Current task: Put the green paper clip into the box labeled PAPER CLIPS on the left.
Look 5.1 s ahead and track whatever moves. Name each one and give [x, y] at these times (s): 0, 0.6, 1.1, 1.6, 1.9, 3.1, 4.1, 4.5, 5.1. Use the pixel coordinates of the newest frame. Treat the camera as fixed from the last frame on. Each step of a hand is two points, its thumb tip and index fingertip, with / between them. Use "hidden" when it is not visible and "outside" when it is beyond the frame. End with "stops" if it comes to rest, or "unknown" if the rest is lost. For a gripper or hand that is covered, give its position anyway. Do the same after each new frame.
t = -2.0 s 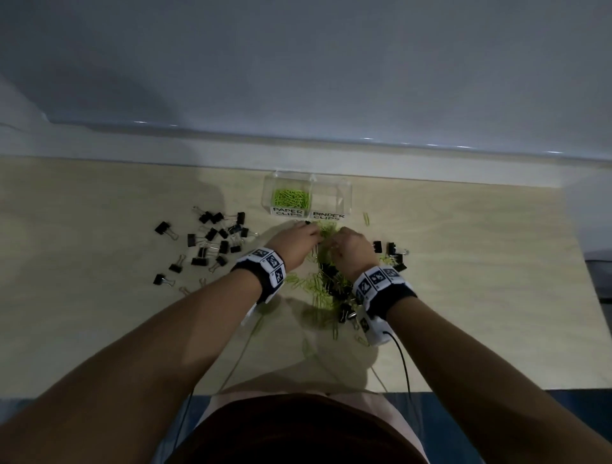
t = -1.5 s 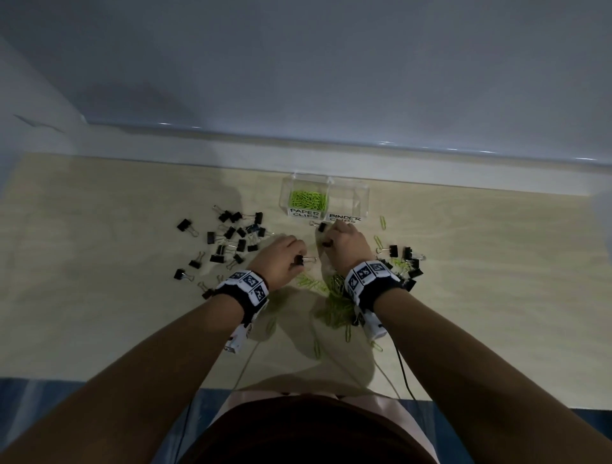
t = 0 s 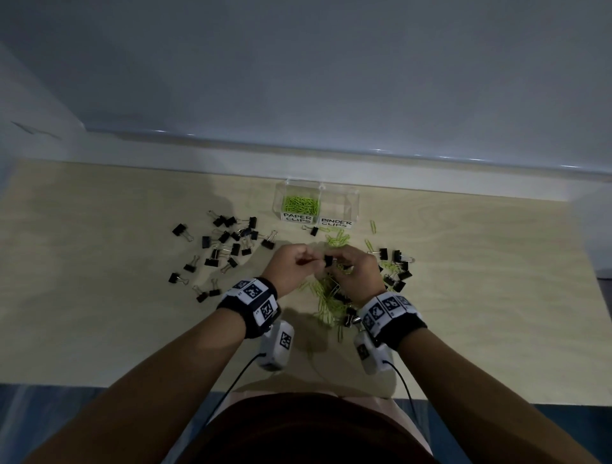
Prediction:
black binder clip: [329, 260] [326, 267] [324, 266] [329, 247] [326, 247] hidden hidden hidden hidden
left hand: [323, 264]/[322, 258] [319, 255]/[317, 254] [309, 250]/[306, 250] [317, 249]/[319, 250] [318, 252]/[318, 248] [297, 256]/[296, 238] [300, 206]/[296, 206] [297, 202]/[302, 194] [324, 277]/[329, 274]
right hand: [332, 267]/[326, 253] [328, 272]/[327, 264] [327, 271]/[326, 263] [331, 253]/[330, 246] [329, 251]/[331, 246] [335, 254]/[330, 238] [323, 215]/[322, 210] [331, 204]/[321, 197] [364, 272]/[351, 263]

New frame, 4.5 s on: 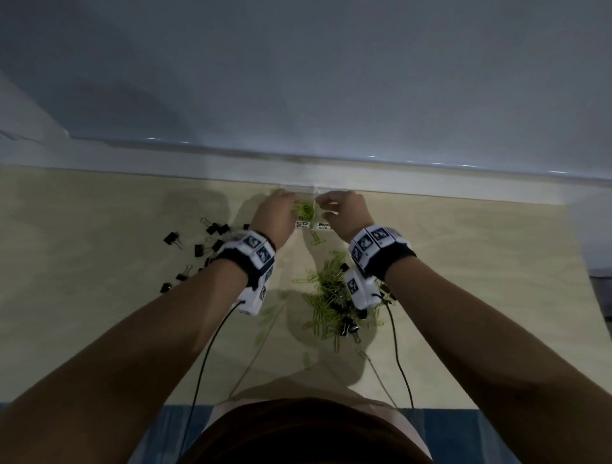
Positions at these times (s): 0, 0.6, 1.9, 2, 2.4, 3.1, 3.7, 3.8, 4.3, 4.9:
left hand: [293, 210]/[298, 201] [321, 286]/[325, 283] [301, 292]/[312, 283] [302, 289]/[309, 280] [306, 285]/[302, 287] [269, 266]/[272, 254] [298, 289]/[306, 262] [297, 289]/[302, 268] [299, 276]/[298, 274] [299, 206]/[295, 193]
right hand: [327, 212]/[318, 204] [361, 280]/[348, 270] [390, 295]/[399, 281] [385, 294]/[393, 282] [340, 313]/[341, 306] [371, 292]/[369, 284] [324, 290]/[316, 270] [329, 289]/[321, 275] [329, 282]/[331, 283] [310, 199]/[304, 195]

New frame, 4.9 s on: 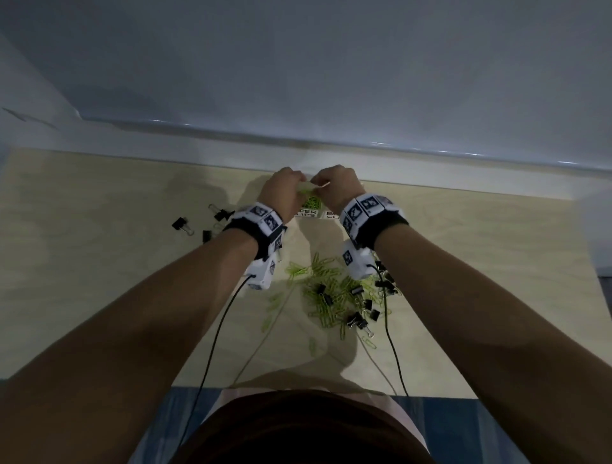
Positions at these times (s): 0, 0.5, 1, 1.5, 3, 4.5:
left hand: [308, 193]/[304, 180] [304, 283]/[306, 265] [304, 269]/[306, 266] [306, 192]/[299, 185] [303, 287]/[305, 275] [319, 289]/[320, 282]
right hand: [320, 186]/[313, 183] [336, 280]/[317, 262] [344, 275]/[339, 274] [318, 181]/[311, 177] [340, 287]/[336, 284] [334, 310]/[327, 297]

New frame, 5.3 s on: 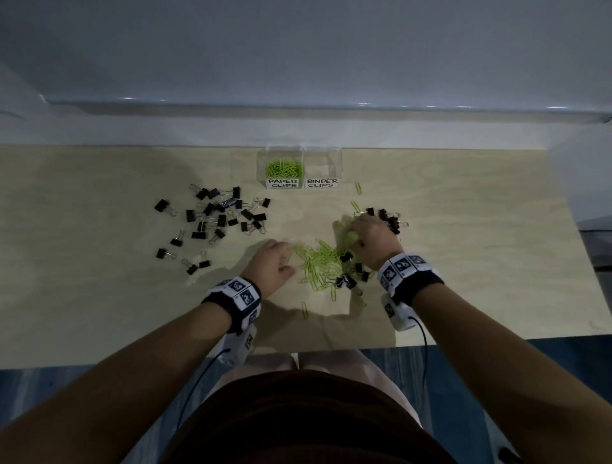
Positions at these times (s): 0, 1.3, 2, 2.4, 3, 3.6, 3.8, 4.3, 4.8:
small bunch of green paper clips: hidden hidden hidden [323, 252] [315, 182] hidden hidden hidden hidden
left hand: [295, 269]/[292, 247] [278, 156]/[274, 160] [319, 282]/[320, 244] [313, 254]/[309, 249] [292, 178]/[287, 177] [306, 246]/[306, 241] [336, 286]/[340, 273] [342, 280]/[343, 277] [298, 245]/[297, 233]
right hand: [356, 241]/[349, 231] [292, 155]/[292, 147] [335, 259]/[323, 229] [337, 256]/[326, 247] [320, 195]/[318, 188] [335, 216]/[330, 214] [358, 249]/[350, 253] [363, 261]/[358, 261] [351, 260]/[352, 257]

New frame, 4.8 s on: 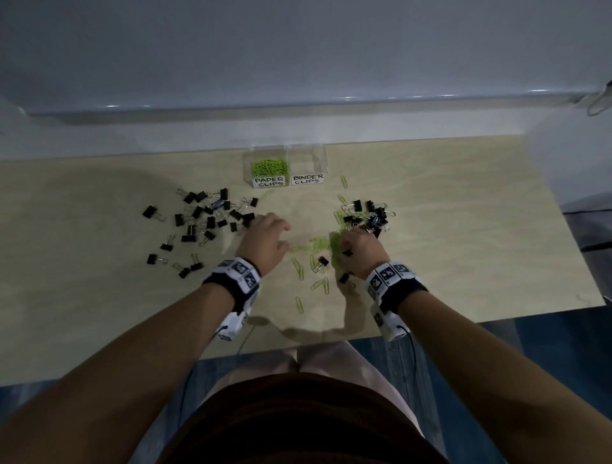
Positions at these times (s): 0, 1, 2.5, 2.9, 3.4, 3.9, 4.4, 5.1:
left hand: [287, 241]/[286, 229] [347, 280]/[359, 273] [279, 232]/[278, 236] [288, 218]/[280, 204] [300, 303]/[301, 244] [311, 296]/[302, 245] [316, 253]/[314, 247] [267, 178]/[269, 179]
right hand: [341, 252]/[342, 249] [362, 280]/[358, 273] [340, 240]/[330, 228] [315, 261]/[308, 251] [339, 213]/[325, 193] [328, 267]/[322, 238] [332, 253]/[326, 249] [284, 154]/[283, 152]

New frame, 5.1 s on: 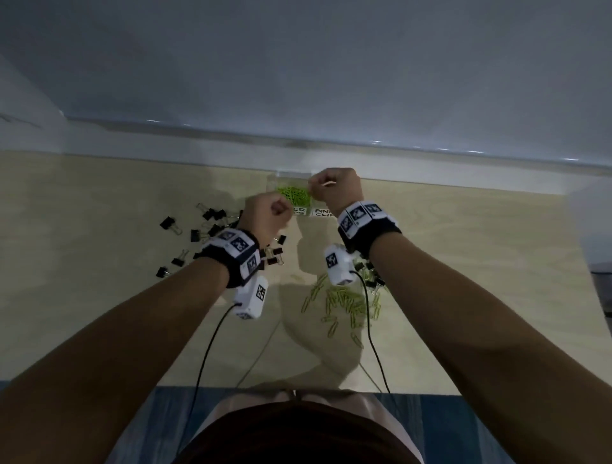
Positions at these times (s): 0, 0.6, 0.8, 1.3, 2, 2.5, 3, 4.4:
bunch of black binder clips: [388, 265] [388, 265] [388, 265] [388, 265] [388, 265] [381, 267] [375, 269] [384, 264]
left hand: [290, 211]/[291, 212] [299, 242]/[304, 236] [301, 282]/[304, 273] [329, 326]/[323, 277] [320, 286]/[321, 284] [291, 200]/[292, 202] [321, 209]/[332, 203] [371, 260]/[373, 256]
right hand: [310, 188]/[309, 186] [373, 230]/[361, 219] [350, 268]/[341, 249] [349, 330]/[357, 297] [361, 296]/[359, 299] [309, 193]/[308, 190] [383, 265]/[378, 267] [376, 273]/[384, 259]

